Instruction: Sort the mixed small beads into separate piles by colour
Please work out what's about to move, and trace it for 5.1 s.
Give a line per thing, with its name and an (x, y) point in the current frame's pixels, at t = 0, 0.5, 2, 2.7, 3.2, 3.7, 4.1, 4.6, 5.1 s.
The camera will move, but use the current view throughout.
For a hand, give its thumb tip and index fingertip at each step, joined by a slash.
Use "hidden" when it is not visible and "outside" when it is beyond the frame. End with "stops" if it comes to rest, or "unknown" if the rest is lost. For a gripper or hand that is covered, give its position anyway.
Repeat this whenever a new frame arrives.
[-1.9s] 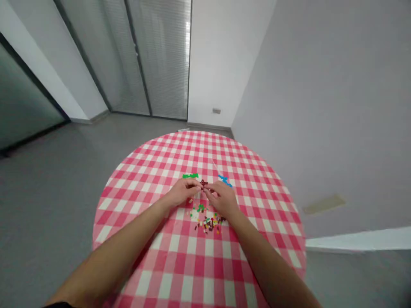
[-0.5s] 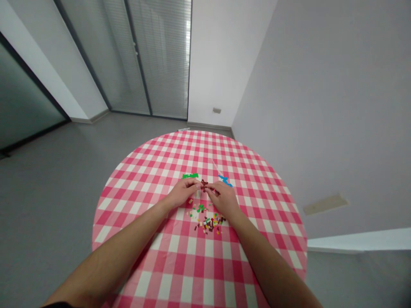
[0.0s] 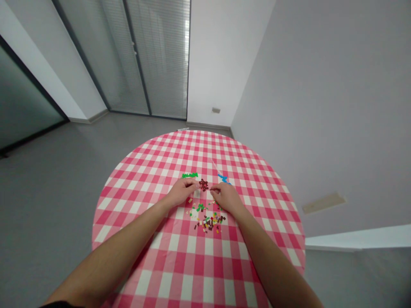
dark brown bead: hidden hidden (214, 204) (210, 187) stops
dark brown bead: (225, 219) (225, 219) (225, 219) (225, 219) (225, 219) (225, 219) (223, 218) (220, 216) (218, 193)
left hand: (200, 185)/(200, 191) (200, 193)/(201, 197) (199, 186)/(201, 188) (195, 188)/(195, 193) (194, 186)/(192, 195) (195, 187)/(194, 193) (197, 187)/(196, 192) (194, 187)/(199, 189) unknown
right hand: (212, 191)/(210, 192) (210, 190)/(209, 192) (218, 205)/(215, 207) (213, 189)/(209, 181) (211, 189)/(206, 184) (234, 217)/(232, 218) (230, 216)/(226, 218) (227, 214)/(227, 218) (222, 194)/(218, 194)

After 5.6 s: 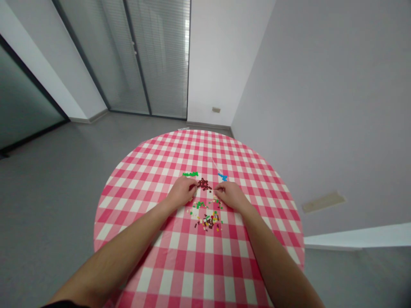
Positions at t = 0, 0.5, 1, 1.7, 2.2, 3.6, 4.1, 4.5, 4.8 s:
dark brown bead: hidden hidden (217, 207) (215, 190) (214, 189) (212, 188) hidden hidden hidden
dark brown bead: hidden hidden hidden hidden hidden hidden hidden (214, 210) (212, 192)
right hand: (216, 192)/(214, 194) (224, 205)/(219, 207) (223, 205)/(221, 208) (217, 190)/(213, 191) (218, 192)/(211, 182) (214, 189)/(211, 191) (221, 207)/(219, 210) (219, 207)/(218, 212) (216, 195)/(216, 199)

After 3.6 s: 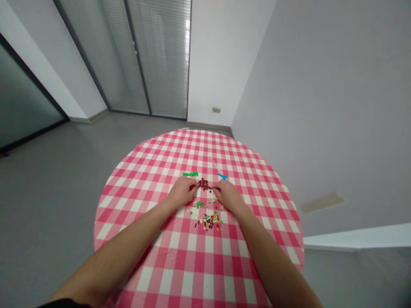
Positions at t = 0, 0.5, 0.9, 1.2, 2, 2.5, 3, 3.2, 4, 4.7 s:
dark brown bead: hidden hidden (214, 210) (212, 192) (214, 190) (211, 190) (210, 188) (210, 188) hidden hidden
right hand: (214, 189)/(211, 191) (221, 207)/(219, 210) (219, 207)/(218, 211) (216, 195)/(216, 199) (217, 191)/(215, 194) (213, 191)/(213, 196) (215, 195)/(213, 196) (213, 193)/(212, 190) (210, 213)/(203, 218) (206, 210)/(207, 214)

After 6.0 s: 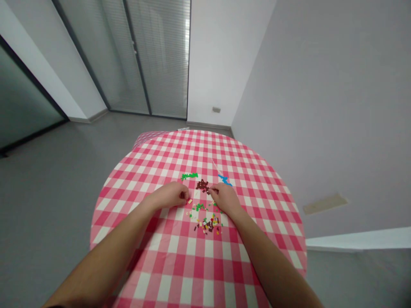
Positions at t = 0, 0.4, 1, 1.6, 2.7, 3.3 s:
green bead: hidden (202, 206) (199, 209) (205, 194) (181, 180) (181, 180)
right hand: (209, 189)/(208, 193) (208, 197)/(205, 197) (201, 209)/(198, 211) (207, 195)/(207, 193) (208, 204)/(205, 205) (207, 208)/(208, 206)

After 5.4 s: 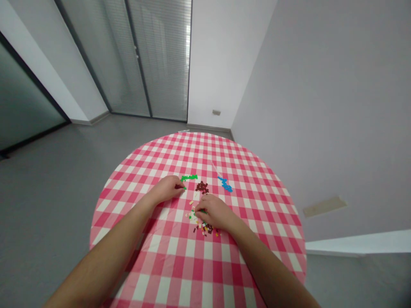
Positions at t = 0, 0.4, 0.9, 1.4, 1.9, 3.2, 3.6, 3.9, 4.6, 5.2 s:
green bead: (194, 212) (197, 206) (197, 202) (202, 192) (200, 195) (181, 183) hidden hidden hidden hidden
green bead: hidden hidden hidden hidden hidden (203, 210) (203, 195) (202, 197) (202, 196) (179, 186)
left hand: (183, 189)/(181, 195) (184, 188)/(185, 192) (186, 183)/(185, 186) (200, 194)/(202, 195) (200, 196)/(201, 197) (179, 184)/(180, 185) (195, 194)/(197, 196) (201, 196)/(202, 201) (201, 196)/(204, 199) (176, 187)/(177, 189)
right hand: (196, 213)/(196, 215) (199, 206)/(199, 209) (199, 203)/(199, 207) (205, 192)/(205, 192) (204, 196)/(208, 198) (209, 210)/(208, 210) (205, 197)/(215, 194) (203, 198)/(215, 194) (202, 197)/(215, 193) (190, 221)/(191, 223)

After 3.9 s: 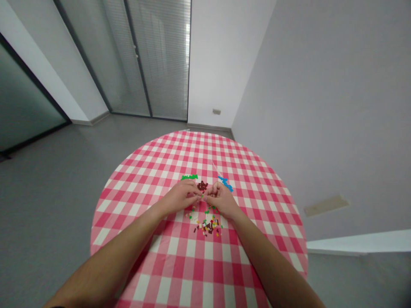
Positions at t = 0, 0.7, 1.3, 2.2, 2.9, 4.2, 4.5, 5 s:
green bead: (202, 197) (202, 196) (179, 186) (181, 182) hidden hidden hidden hidden
green bead: (190, 217) (190, 217) (190, 218) (193, 216) (201, 194) (179, 186) (179, 185) (182, 183)
left hand: (201, 196)/(202, 201) (202, 196)/(204, 199) (177, 187)/(177, 189) (180, 182)/(181, 184) (201, 194)/(202, 196) (176, 188)/(179, 189) stops
right hand: (203, 198)/(215, 193) (203, 196)/(215, 192) (190, 221)/(191, 223) (195, 217)/(194, 222) (202, 195)/(202, 198) (195, 208)/(195, 212) (197, 209)/(196, 212) (195, 211)/(196, 216)

